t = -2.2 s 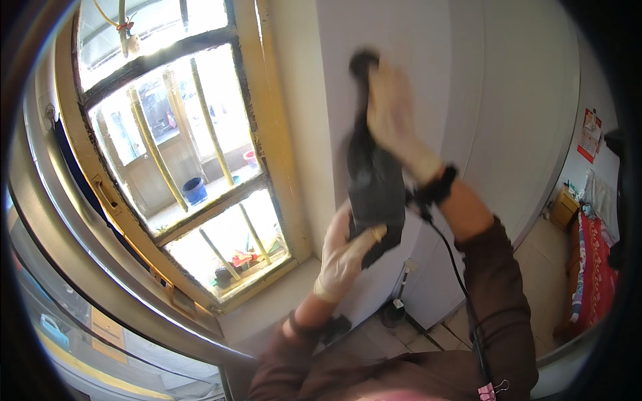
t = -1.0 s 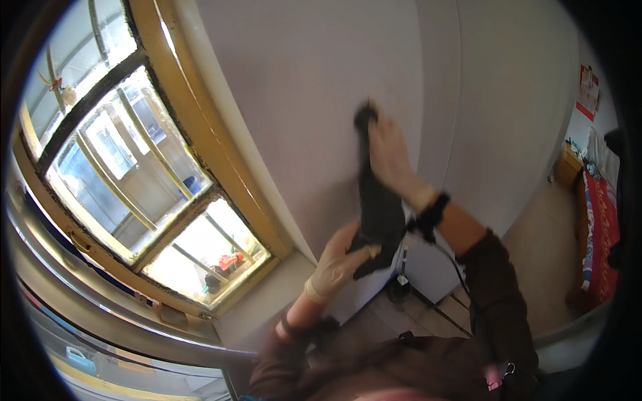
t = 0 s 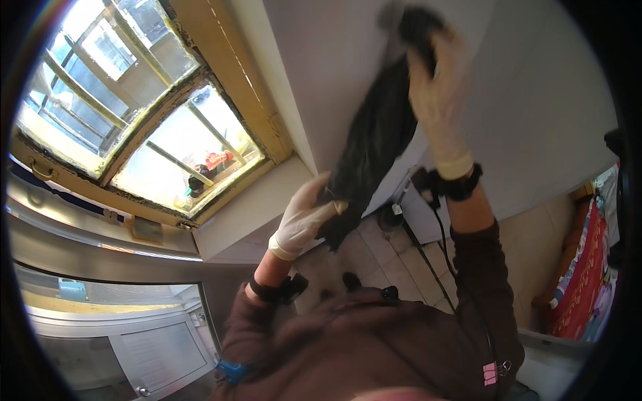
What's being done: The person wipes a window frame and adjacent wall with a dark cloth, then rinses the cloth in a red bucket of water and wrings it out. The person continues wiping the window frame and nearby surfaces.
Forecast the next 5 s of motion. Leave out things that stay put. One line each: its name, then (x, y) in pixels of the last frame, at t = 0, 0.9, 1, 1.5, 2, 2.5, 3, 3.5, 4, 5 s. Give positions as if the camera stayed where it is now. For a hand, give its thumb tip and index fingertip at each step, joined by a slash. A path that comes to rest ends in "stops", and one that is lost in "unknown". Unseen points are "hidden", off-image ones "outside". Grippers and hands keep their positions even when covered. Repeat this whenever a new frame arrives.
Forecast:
dark cloth: (373, 135) (341, 220) (341, 232) (329, 207) (296, 225) (242, 274) (272, 262) (253, 270) (259, 263) (308, 235)
left hand: (342, 206)/(340, 180) (327, 241)/(330, 231) (322, 245)/(326, 234) (323, 251)/(328, 221) (283, 266)/(286, 243) (239, 285)/(240, 274) (270, 290)/(269, 271) (261, 292)/(260, 277) (259, 290)/(259, 276) (300, 267)/(300, 251)
right hand: (411, 57)/(422, 38) (365, 180)/(366, 167) (360, 197)/(361, 183) (300, 135)/(288, 116) (301, 157)/(300, 151) (224, 235)/(219, 227) (288, 209)/(276, 201) (246, 232)/(239, 228) (258, 225)/(250, 219) (312, 183)/(312, 176)

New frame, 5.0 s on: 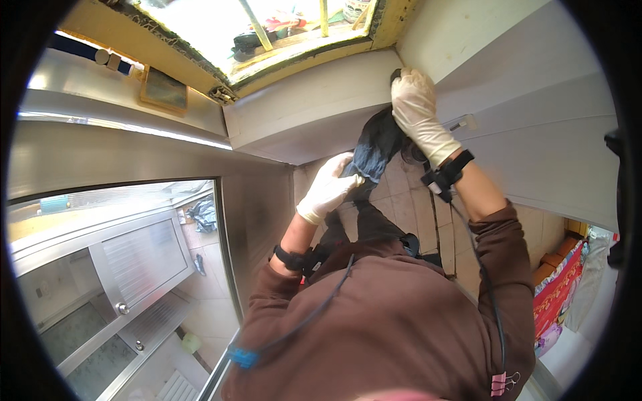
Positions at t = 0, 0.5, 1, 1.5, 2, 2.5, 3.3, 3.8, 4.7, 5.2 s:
dark cloth: (378, 143) (359, 147) (334, 116) (299, 176) (283, 141) (273, 126) (273, 125) (264, 109) (311, 68) (343, 73)
left hand: (361, 179)/(363, 160) (338, 181)/(340, 162) (320, 183)/(319, 166) (298, 188)/(297, 171) (239, 145)/(257, 148) (251, 104)/(249, 98) (249, 102)/(247, 94) (243, 106)/(242, 93) (258, 93)/(261, 76) (290, 90)/(297, 78)
right hand: (398, 88)/(399, 80) (394, 89)/(393, 82) (277, 108)/(279, 103) (269, 146)/(260, 145) (296, 90)/(286, 79) (245, 72)/(246, 63) (240, 69)/(242, 67) (215, 42)/(212, 33) outside outside

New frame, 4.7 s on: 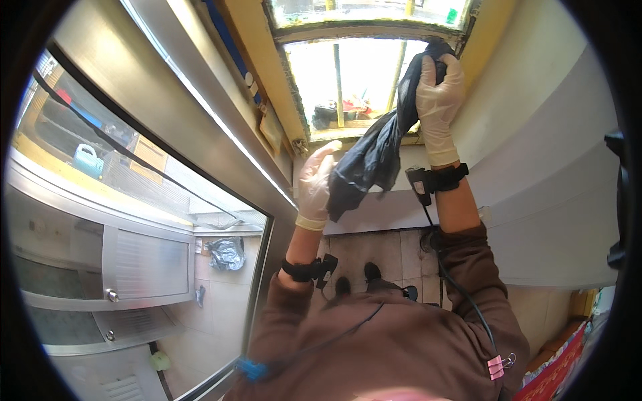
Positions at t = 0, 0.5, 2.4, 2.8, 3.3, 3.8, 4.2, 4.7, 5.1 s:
dark cloth: (376, 150) (396, 159) (359, 182) (371, 179) (353, 159) (332, 158) (328, 130) (360, 111) (326, 83)
left hand: (329, 158)/(335, 146) (353, 163)/(359, 155) (321, 195)/(328, 187) (342, 187)/(347, 180) (317, 180)/(315, 166) (306, 162)/(291, 150) (307, 152)/(311, 141) (371, 164)/(370, 139) (337, 144)/(338, 125)
right hand: (424, 59)/(439, 60) (433, 66)/(444, 69) (384, 108)/(391, 111) (386, 106)/(393, 106) (367, 86)/(377, 88) (321, 90)/(331, 88) (323, 80)/(339, 60) (314, 10)/(316, 6) outside

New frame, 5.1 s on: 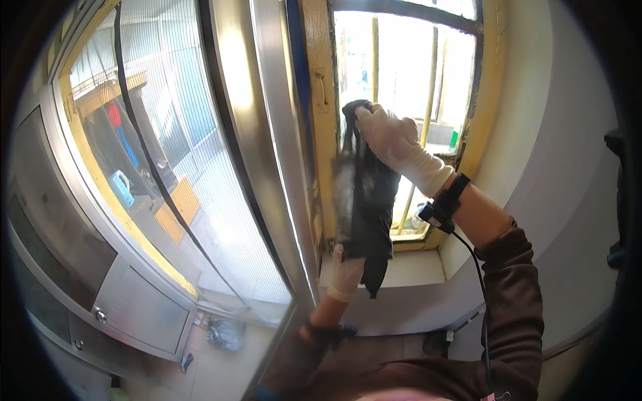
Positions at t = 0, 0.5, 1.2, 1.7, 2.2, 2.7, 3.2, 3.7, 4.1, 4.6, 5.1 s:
dark cloth: (365, 195) (380, 130) (444, 148) (438, 206) (412, 227) (411, 221) (371, 154) (370, 189) (352, 180) (435, 180) (405, 228)
left hand: (365, 244)/(368, 230) (376, 189)/(378, 178) (412, 195)/(419, 183) (419, 252)/(425, 245) (403, 256)/(408, 244) (380, 258)/(385, 244) (363, 224)/(364, 208) (371, 222)/(373, 209) (351, 224)/(353, 210) (405, 214)/(398, 192) (381, 255)/(380, 238)
right hand: (359, 115)/(361, 108) (387, 29)/(391, 19) (458, 32)/(469, 28) (453, 124)/(461, 120) (394, 155)/(400, 149) (429, 132)/(433, 131) (375, 69)/(384, 62) (356, 113)/(350, 106) (364, 104)/(366, 98) (459, 66)/(469, 58) (429, 173)/(416, 159)

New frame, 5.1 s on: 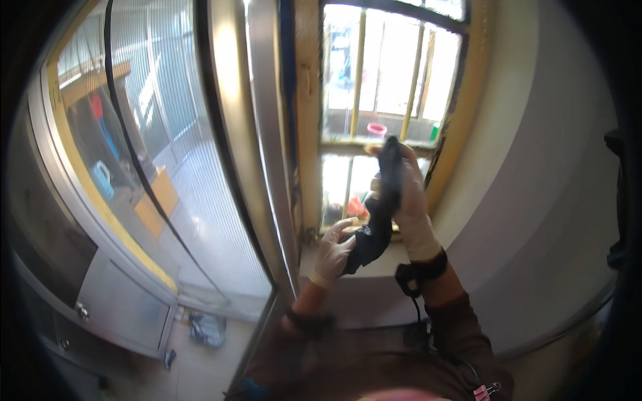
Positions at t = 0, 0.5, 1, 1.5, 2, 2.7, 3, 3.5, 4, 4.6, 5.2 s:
dark cloth: (381, 209) (320, 188) (343, 228) (455, 283) (514, 301) (529, 305) (490, 349) (395, 312) (372, 290) (346, 322) (334, 296)
yellow wooden window sash: (389, 78) (385, 101) (387, 188) (445, 205) (493, 213) (510, 226) (508, 217) (463, 241) stops
left hand: (358, 237)/(357, 221) (312, 260)/(315, 242) (321, 285)/(320, 264) (385, 328)/(373, 286) (445, 334)/(455, 300) (466, 335)/(481, 299) (425, 336)/(449, 315) (390, 314)/(401, 316) (366, 292)/(373, 302) (351, 306)/(357, 312) (342, 309)/(347, 312)
right hand: (403, 154)/(392, 141) (314, 110)/(321, 96) (362, 94)/(357, 87) (548, 165)/(527, 141) (591, 203)/(585, 184) (595, 224)/(597, 203) (563, 339)/(566, 307) (418, 278)/(419, 268) (374, 263)/(393, 244) (336, 273)/(338, 273) (326, 261)/(315, 253)

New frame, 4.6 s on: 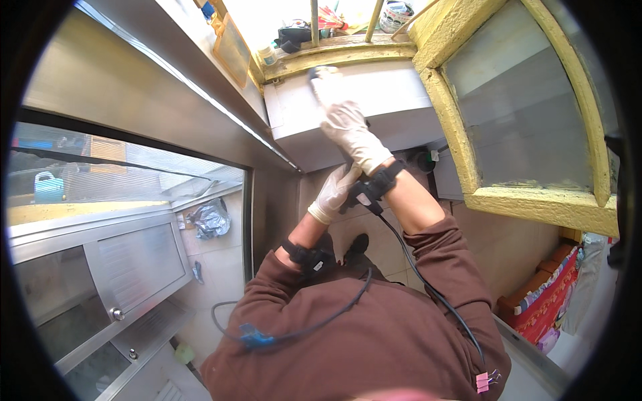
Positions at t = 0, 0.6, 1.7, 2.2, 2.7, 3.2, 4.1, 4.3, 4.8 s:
dark cloth: (353, 185) (332, 157) (323, 124) (320, 116) (320, 126) (315, 136) (305, 133) (309, 139) (311, 134)
small pale jar: (267, 56) (267, 56) (264, 45) (261, 49) (266, 38) stops
left hand: (356, 166)/(364, 170) (345, 170)/(351, 171) (302, 108)/(320, 108) (302, 105)/(313, 98) (312, 137)/(318, 128) (311, 138)/(315, 132) (300, 135)/(303, 128) (305, 140)/(308, 132) (303, 136)/(308, 130)
right hand: (325, 121)/(327, 120) (308, 112)/(288, 106) (270, 36)/(271, 32) (264, 44)/(269, 42) (305, 87)/(316, 72) (291, 72)/(281, 61) (275, 57)/(270, 54) (276, 71)/(273, 68) (280, 67)/(266, 66)

